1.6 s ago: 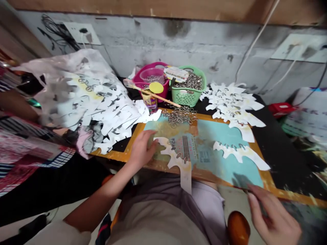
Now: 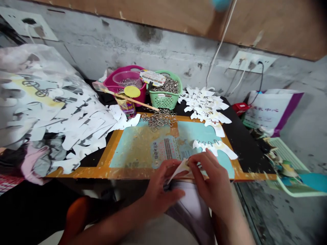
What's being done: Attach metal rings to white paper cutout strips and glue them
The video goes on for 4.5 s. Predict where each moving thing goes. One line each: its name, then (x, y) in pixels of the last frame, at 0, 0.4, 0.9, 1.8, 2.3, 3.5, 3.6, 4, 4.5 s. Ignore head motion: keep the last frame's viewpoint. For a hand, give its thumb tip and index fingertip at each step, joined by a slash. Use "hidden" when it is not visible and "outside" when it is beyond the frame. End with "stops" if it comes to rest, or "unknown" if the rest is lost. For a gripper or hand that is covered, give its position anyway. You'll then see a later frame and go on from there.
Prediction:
white notched paper strip with rings: (183, 168) (182, 161) (183, 161) (184, 163) stops
left hand: (182, 186)/(177, 164) (166, 168)/(165, 156) (167, 167)/(169, 169) (167, 170)/(170, 169) (168, 172)/(170, 170) (163, 167)/(169, 163) (166, 166)/(171, 164) (161, 170)/(162, 173) (156, 177)/(166, 172)
right hand: (190, 164)/(187, 168) (170, 164)/(168, 166) (175, 169)/(170, 167) (175, 167)/(168, 167) (178, 172)/(172, 170) (175, 178)/(171, 159) (174, 178)/(172, 157) (175, 177)/(173, 159) (173, 176)/(168, 165)

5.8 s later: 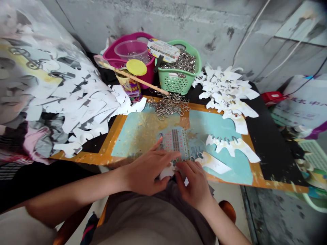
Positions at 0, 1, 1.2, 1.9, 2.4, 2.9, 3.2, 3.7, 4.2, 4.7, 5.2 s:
white notched paper strip with rings: (196, 163) (193, 163) (192, 162) (175, 204) (181, 203) (184, 202) (182, 194) (184, 188) (190, 194) (185, 201) (192, 181)
left hand: (169, 174)/(181, 159) (166, 171)/(171, 168) (166, 174)/(170, 169) (178, 195)/(159, 198) (183, 206)/(171, 209) (183, 201)/(173, 210) (178, 186)/(174, 195) (170, 178)/(180, 165) (191, 187)/(180, 192) (182, 186)/(177, 192) (188, 168)/(187, 177)
right hand: (179, 173)/(175, 169) (182, 176)/(178, 172) (184, 166)/(182, 160) (185, 198)/(194, 204) (189, 200)/(188, 209) (191, 187)/(185, 198) (191, 193)/(190, 197) (192, 193)/(194, 173) (195, 196)/(193, 182) (197, 200)/(195, 206) (210, 178)/(204, 166)

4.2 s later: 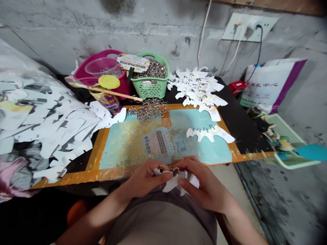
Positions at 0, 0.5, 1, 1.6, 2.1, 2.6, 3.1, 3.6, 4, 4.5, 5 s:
white notched paper strip with rings: (175, 181) (171, 188) (175, 169) (172, 170) (172, 173) (170, 167) (170, 169) (169, 169) (168, 165) (170, 168) (172, 162)
left hand: (174, 174)/(167, 183) (166, 176)/(164, 183) (170, 160)/(172, 169) (162, 160)/(167, 160) (169, 158)/(167, 163) (171, 168)/(170, 160) (174, 165)/(169, 158) (178, 162)/(173, 164) (176, 158)/(170, 162) (179, 161)/(174, 163) unknown
right hand: (179, 181)/(176, 171) (179, 183)/(180, 189) (187, 162)/(182, 154) (179, 167)/(179, 170) (186, 167)/(179, 171) (181, 166)/(179, 171) (180, 165)/(185, 176) (187, 167)/(184, 176) (191, 165)/(182, 169) (184, 164)/(185, 172) (188, 160)/(186, 166)

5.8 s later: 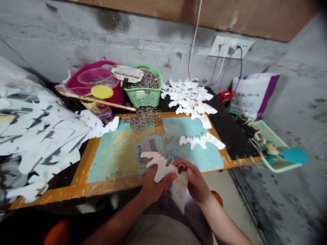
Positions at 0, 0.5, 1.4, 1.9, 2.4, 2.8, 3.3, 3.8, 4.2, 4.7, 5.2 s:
white notched paper strip with rings: (168, 171) (172, 173) (172, 168) (191, 126) (199, 121) stops
white notched paper strip with rings: (202, 141) (202, 141) (202, 141) (202, 141) (190, 149) (178, 151) (182, 147) (162, 156) (158, 164) (161, 164) (163, 162)
left hand: (175, 173)/(169, 179) (164, 174)/(168, 172) (165, 163)/(164, 171) (178, 145)/(175, 139) (167, 146)/(172, 142) (155, 146)/(156, 139) (162, 137)/(165, 138) (140, 145)/(139, 143) (158, 168)/(162, 164) (171, 171)/(171, 162) (174, 171)/(174, 161)
right hand: (187, 170)/(177, 172) (180, 171)/(178, 174) (184, 172)/(180, 160) (204, 130)/(196, 124) (212, 139)/(209, 136) (200, 166)/(195, 159) (198, 160)/(194, 151) (191, 174)/(186, 166) (181, 181)/(175, 168) (193, 168)/(182, 155) (183, 172)/(180, 150)

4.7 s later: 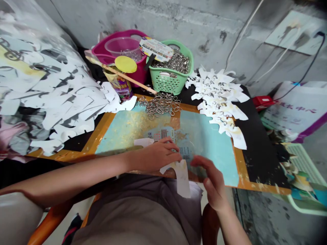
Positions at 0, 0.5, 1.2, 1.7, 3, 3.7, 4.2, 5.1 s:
left hand: (177, 171)/(180, 161) (181, 173)/(184, 162) (175, 166)/(181, 161) (181, 158)/(182, 164) (184, 159)/(186, 157) (183, 161)/(187, 163) (175, 162)/(176, 164) (172, 163)/(177, 162)
right hand: (205, 179)/(195, 158) (190, 176)/(194, 152) (185, 173)/(179, 164) (187, 171)/(183, 168) (180, 164)/(180, 167) (183, 167)/(180, 167) (185, 172)/(181, 165) (185, 169)/(181, 166)

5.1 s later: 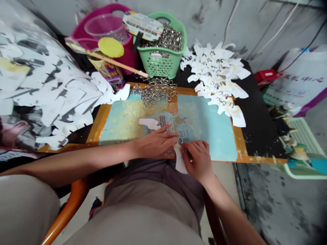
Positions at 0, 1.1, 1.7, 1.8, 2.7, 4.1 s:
left hand: (172, 147)/(177, 145) (179, 146)/(177, 145) (177, 142)/(176, 144) (177, 142)/(178, 143) (177, 145)/(177, 148) (178, 145)/(176, 147)

